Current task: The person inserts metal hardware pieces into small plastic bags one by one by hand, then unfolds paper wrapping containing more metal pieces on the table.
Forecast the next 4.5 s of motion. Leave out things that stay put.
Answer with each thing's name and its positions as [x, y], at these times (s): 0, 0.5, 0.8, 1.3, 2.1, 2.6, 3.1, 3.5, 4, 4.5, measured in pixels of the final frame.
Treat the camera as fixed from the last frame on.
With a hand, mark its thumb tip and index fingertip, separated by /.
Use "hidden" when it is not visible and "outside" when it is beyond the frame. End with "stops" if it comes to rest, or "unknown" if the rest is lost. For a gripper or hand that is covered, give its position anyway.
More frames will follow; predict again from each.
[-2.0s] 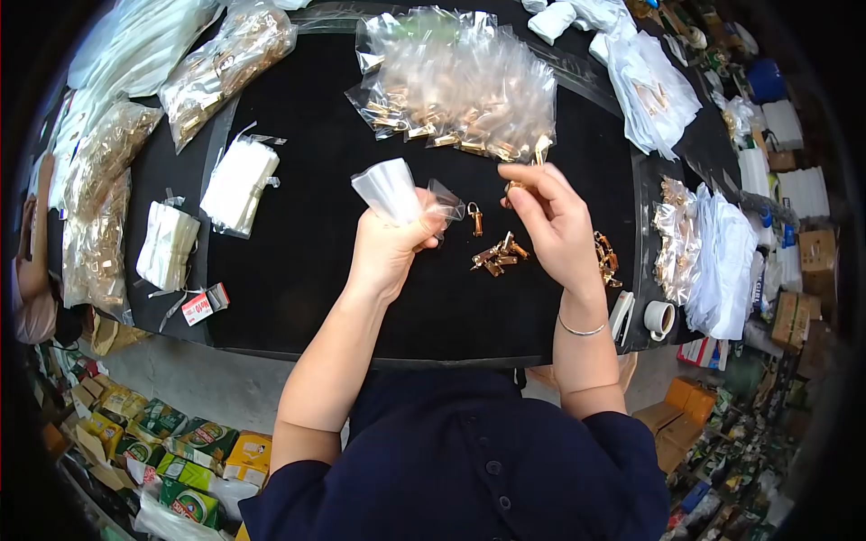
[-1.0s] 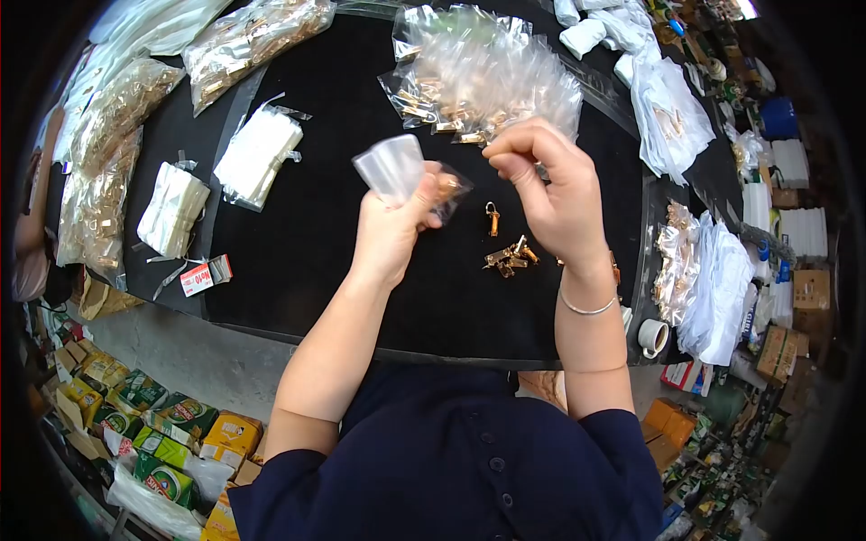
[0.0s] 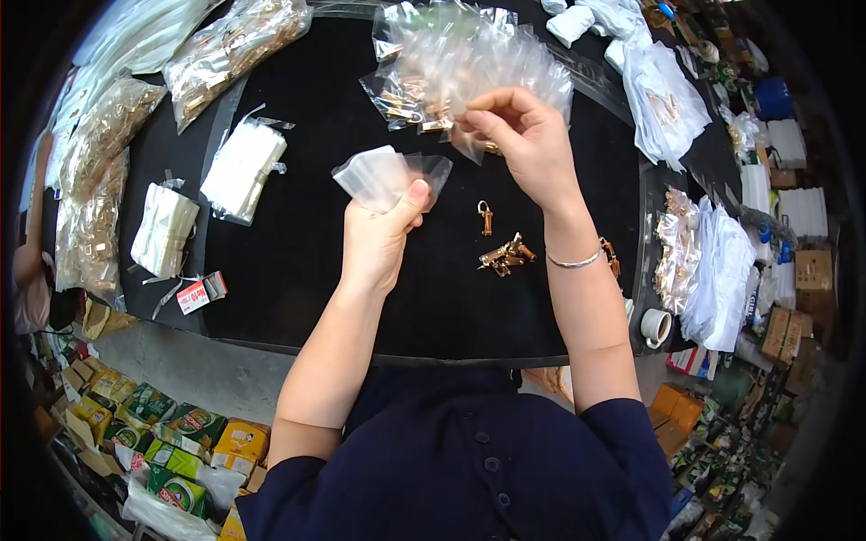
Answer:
stack of small clear plastic bags: [375, 179] [393, 184] [406, 186] [419, 190] [428, 197] [430, 194] [437, 196] [430, 190] [404, 178] [380, 171]
gold metal clasp: [486, 218] [486, 218] [501, 186] [457, 194] hidden hidden hidden hidden hidden hidden
small clear plastic bag: [430, 176] [453, 193] [463, 196] [464, 205] hidden hidden hidden hidden hidden hidden
small clear plastic bag: hidden hidden hidden hidden [483, 218] [469, 224] [465, 222] [468, 215] [469, 207] hidden
left hand: [425, 179]/[424, 174] [451, 203]/[443, 197] [464, 207]/[452, 200] [468, 208]/[467, 194] [481, 221]/[474, 219] [477, 218]/[470, 203] [472, 214]/[470, 200] [468, 209]/[472, 193] [441, 190]/[453, 182] [394, 163]/[416, 166]
right hand: [476, 113]/[472, 108] [500, 198]/[514, 201] [500, 201]/[508, 194] [477, 216]/[474, 198] [508, 237]/[515, 231] [481, 218]/[486, 207] [477, 216]/[481, 201] [478, 217]/[483, 204] [483, 208]/[487, 198] [496, 186]/[501, 171]

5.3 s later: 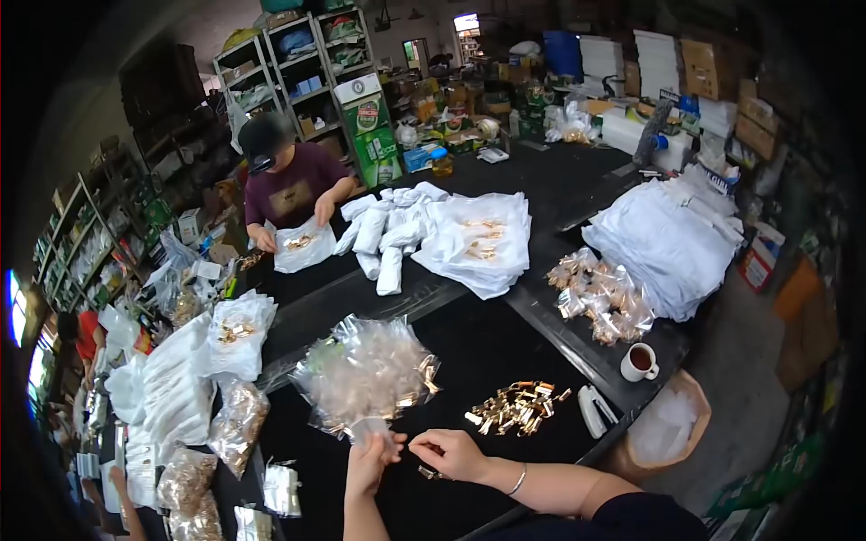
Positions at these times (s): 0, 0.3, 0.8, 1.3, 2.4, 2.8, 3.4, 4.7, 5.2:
stack of small clear plastic bags: [371, 434] [393, 444] [398, 443] [400, 443] [400, 443] [399, 443] [366, 440] [379, 450] [379, 448]
gold metal clasp: hidden hidden hidden hidden hidden hidden [422, 464] [397, 443] [394, 430]
left hand: [383, 429]/[394, 428] [399, 440]/[414, 441] [405, 439]/[422, 439] [408, 440]/[422, 440] [407, 440]/[423, 439] [405, 440]/[421, 438] [391, 438]/[392, 436] [406, 451]/[407, 449] [407, 453]/[407, 446]
right hand: [416, 448]/[417, 444] [421, 439]/[419, 438] [424, 434]/[422, 435] [424, 435]/[423, 436] [425, 433]/[423, 437] [425, 431]/[422, 437] [420, 470]/[423, 457] [403, 436]/[398, 431] [397, 424]/[395, 417]

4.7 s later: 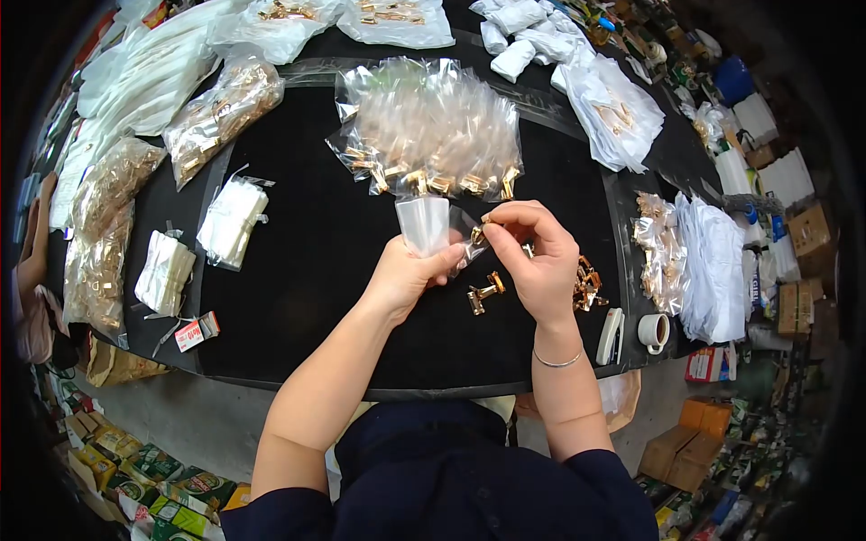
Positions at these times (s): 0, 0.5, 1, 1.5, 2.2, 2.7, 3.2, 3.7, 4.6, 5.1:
stack of small clear plastic bags: [425, 226] [429, 223] [423, 220] [419, 218] [421, 216] [399, 205] [365, 161] [439, 214] [449, 231] [446, 230]
pile of loose gold clasps: [586, 284] [586, 284] [586, 284] [586, 284] [586, 284] [586, 284] [586, 284] [566, 282] stops
gold metal clasp: [479, 233] [500, 213] [486, 228] [485, 230] [474, 233] hidden hidden hidden hidden hidden
small clear plastic bag: [464, 234] [468, 236] [467, 238] [462, 234] [485, 222] hidden hidden hidden hidden hidden
left hand: [468, 249]/[461, 245] [472, 253]/[464, 241] [464, 239]/[459, 238] [460, 233]/[459, 233] [457, 230]/[459, 226] [413, 201]/[428, 204] [385, 155]/[399, 154] [454, 209]/[460, 210] [472, 239]/[469, 236] [482, 246]/[475, 244]
right hand: [495, 228]/[495, 217] [512, 209]/[517, 198] [496, 229]/[504, 221] [498, 231]/[501, 219] [504, 217]/[505, 209] [456, 202]/[481, 141] [419, 155]/[439, 119] [552, 241]/[568, 236] [499, 274]/[501, 263] [504, 268]/[504, 256]

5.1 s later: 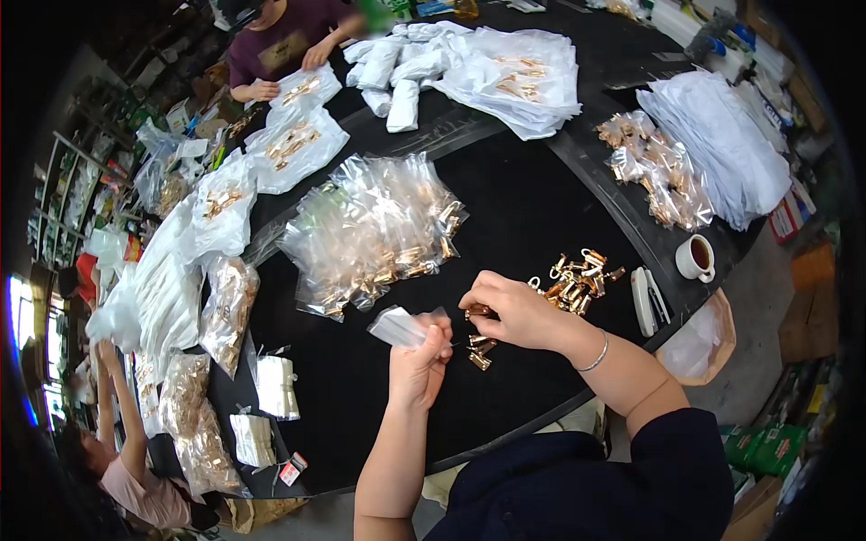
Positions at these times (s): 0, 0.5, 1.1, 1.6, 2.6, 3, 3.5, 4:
stack of small clear plastic bags: [401, 329] [403, 328] [404, 325] [392, 325] [384, 322] [364, 321] [368, 325] [378, 320]
gold metal clasp: [475, 312] [465, 317] [463, 320] [465, 309] [401, 319] [412, 274] hidden hidden
gold metal clasp: hidden hidden hidden hidden hidden hidden [465, 344] [396, 293]
small clear plastic bag: [436, 322] [438, 318] [436, 311] [428, 312] [411, 319] [402, 259] hidden hidden
left hand: [436, 323]/[436, 321] [439, 326]/[439, 321] [434, 324]/[440, 319] [422, 321]/[425, 317] [414, 317]/[419, 308] [375, 310]/[390, 304] [400, 315]/[401, 310] [412, 317]/[410, 309]
right hand: [476, 322]/[472, 312] [469, 317]/[464, 309] [469, 319]/[461, 312] [467, 308]/[458, 299] [412, 320]/[395, 301] [411, 251]/[395, 228] [477, 345]/[467, 332] [412, 299]/[400, 284]

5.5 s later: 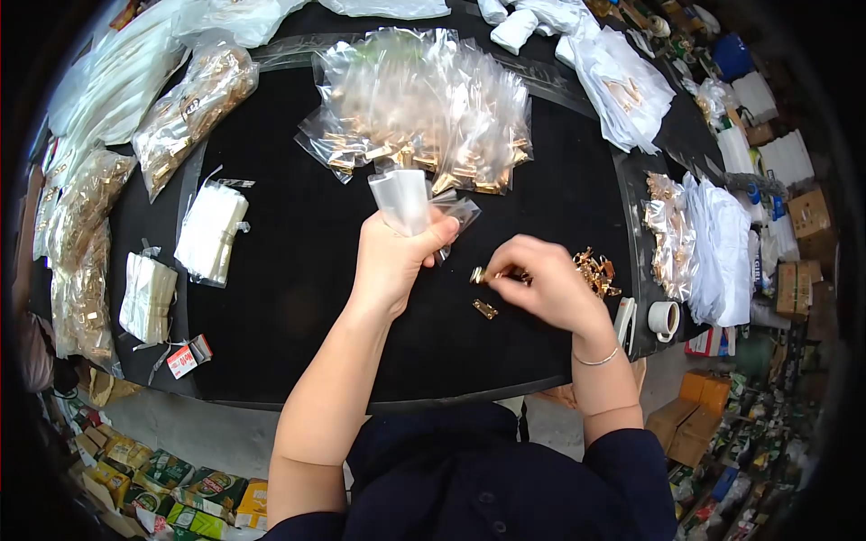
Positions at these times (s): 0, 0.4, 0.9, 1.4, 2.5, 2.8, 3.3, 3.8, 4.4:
stack of small clear plastic bags: [402, 200] [433, 210] [425, 203] [411, 210] [371, 336] [370, 327] [373, 325] [376, 325] [364, 324]
gold metal clasp: [480, 276] [487, 226] [486, 223] hidden hidden hidden hidden hidden hidden
gold metal clasp: hidden hidden hidden hidden [450, 287] [450, 282] [454, 279] [457, 272] [456, 269]
small clear plastic bag: [457, 215] [478, 234] [500, 215] hidden hidden hidden hidden hidden hidden
small clear plastic bag: hidden hidden hidden [460, 214] [410, 333] [407, 327] stops
left hand: [457, 221]/[449, 214] [481, 238]/[475, 228] [465, 213]/[464, 211] [452, 216]/[451, 214] [392, 332]/[386, 324] [393, 330]/[388, 321] [394, 331]/[389, 318] [397, 334]/[392, 318] [390, 331]/[390, 317]
right hand: [502, 280]/[502, 269] [514, 226]/[508, 208] [525, 206]/[519, 199] [527, 283]/[526, 263] [452, 295]/[457, 283] [451, 290]/[456, 280] [453, 282]/[460, 273] [456, 279]/[462, 272] [456, 274]/[463, 271]

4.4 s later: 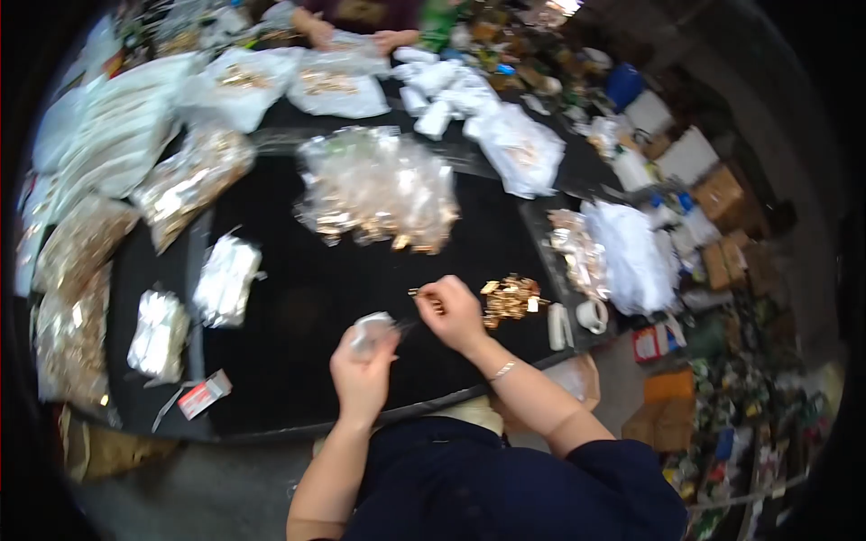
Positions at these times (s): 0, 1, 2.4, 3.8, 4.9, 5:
stack of small clear plastic bags: [371, 334] [354, 311] [372, 307] [313, 266] [365, 238] [397, 254]
gold metal clasp: [424, 295] [434, 278] [435, 307] hidden hidden hidden
small clear plastic bag: [402, 329] [395, 310] [414, 303] hidden hidden hidden
left hand: [392, 333]/[388, 326] [399, 314]/[389, 309] [415, 300]/[409, 306] [325, 258]/[334, 260] [379, 231]/[387, 232] [417, 248]/[423, 248]
right hand: [424, 299]/[429, 295] [434, 282]/[439, 273] [439, 308]/[445, 300] [435, 239]/[441, 210] [429, 313]/[431, 317] [411, 323]/[411, 318]

